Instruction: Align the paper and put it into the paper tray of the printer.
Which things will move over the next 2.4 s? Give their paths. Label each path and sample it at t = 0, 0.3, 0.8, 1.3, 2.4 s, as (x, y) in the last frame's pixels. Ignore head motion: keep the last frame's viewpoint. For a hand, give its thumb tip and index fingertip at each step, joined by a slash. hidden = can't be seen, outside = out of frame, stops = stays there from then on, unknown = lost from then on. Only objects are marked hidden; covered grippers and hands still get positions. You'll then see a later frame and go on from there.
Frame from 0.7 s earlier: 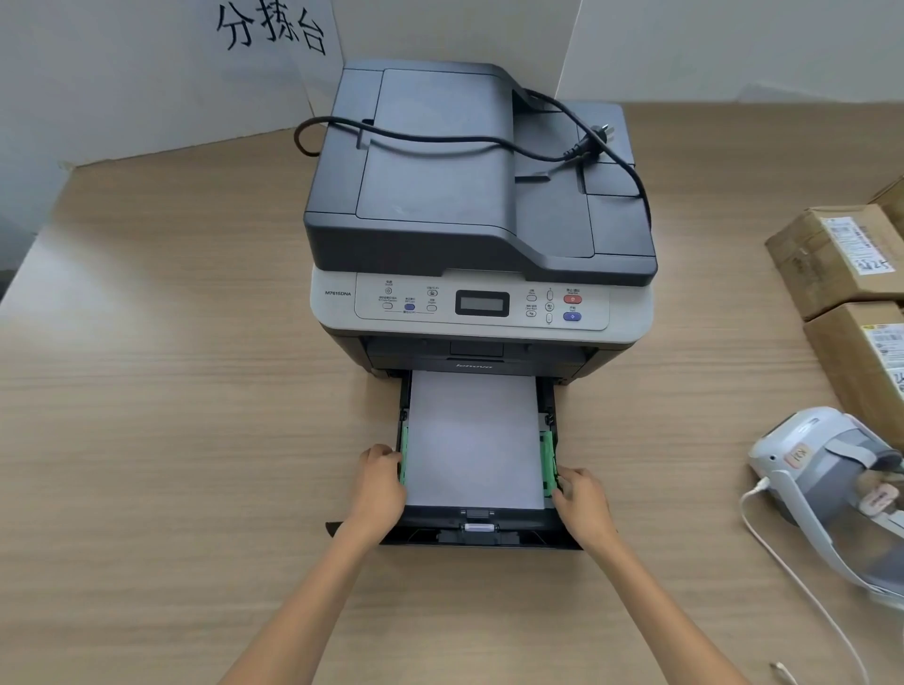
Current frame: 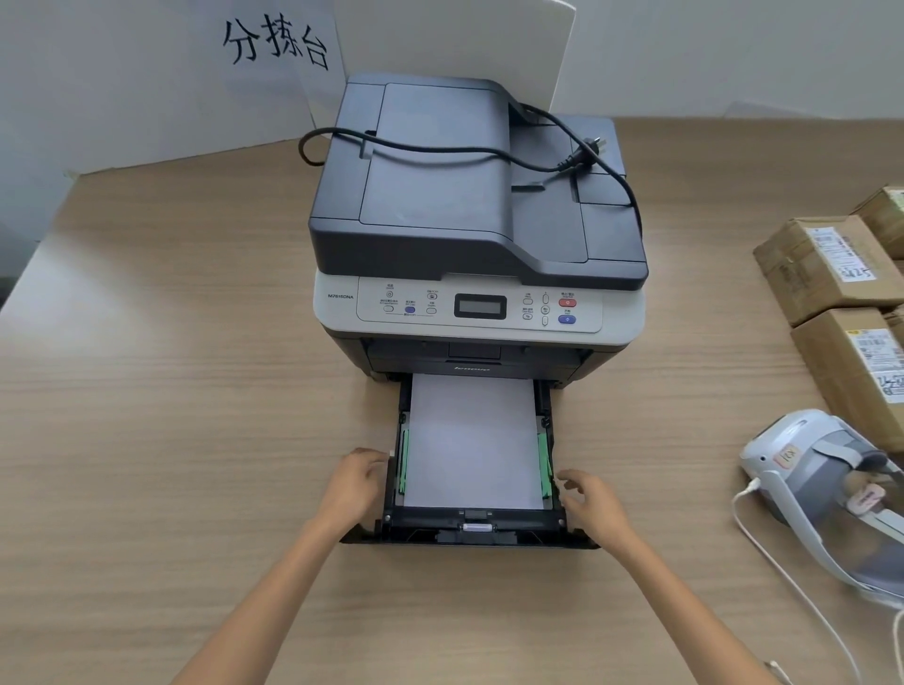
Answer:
black printer paper tray with white paper: (473, 466) (473, 466) (473, 446) (471, 398) (465, 381)
left hand: (361, 475)/(384, 457) (341, 502)/(336, 512) (324, 493)/(338, 494) (359, 421)/(340, 387) (363, 377)/(353, 362)
right hand: (566, 496)/(559, 474) (589, 526)/(592, 548) (590, 502)/(585, 520) (569, 427)/(572, 417) (562, 383)/(575, 375)

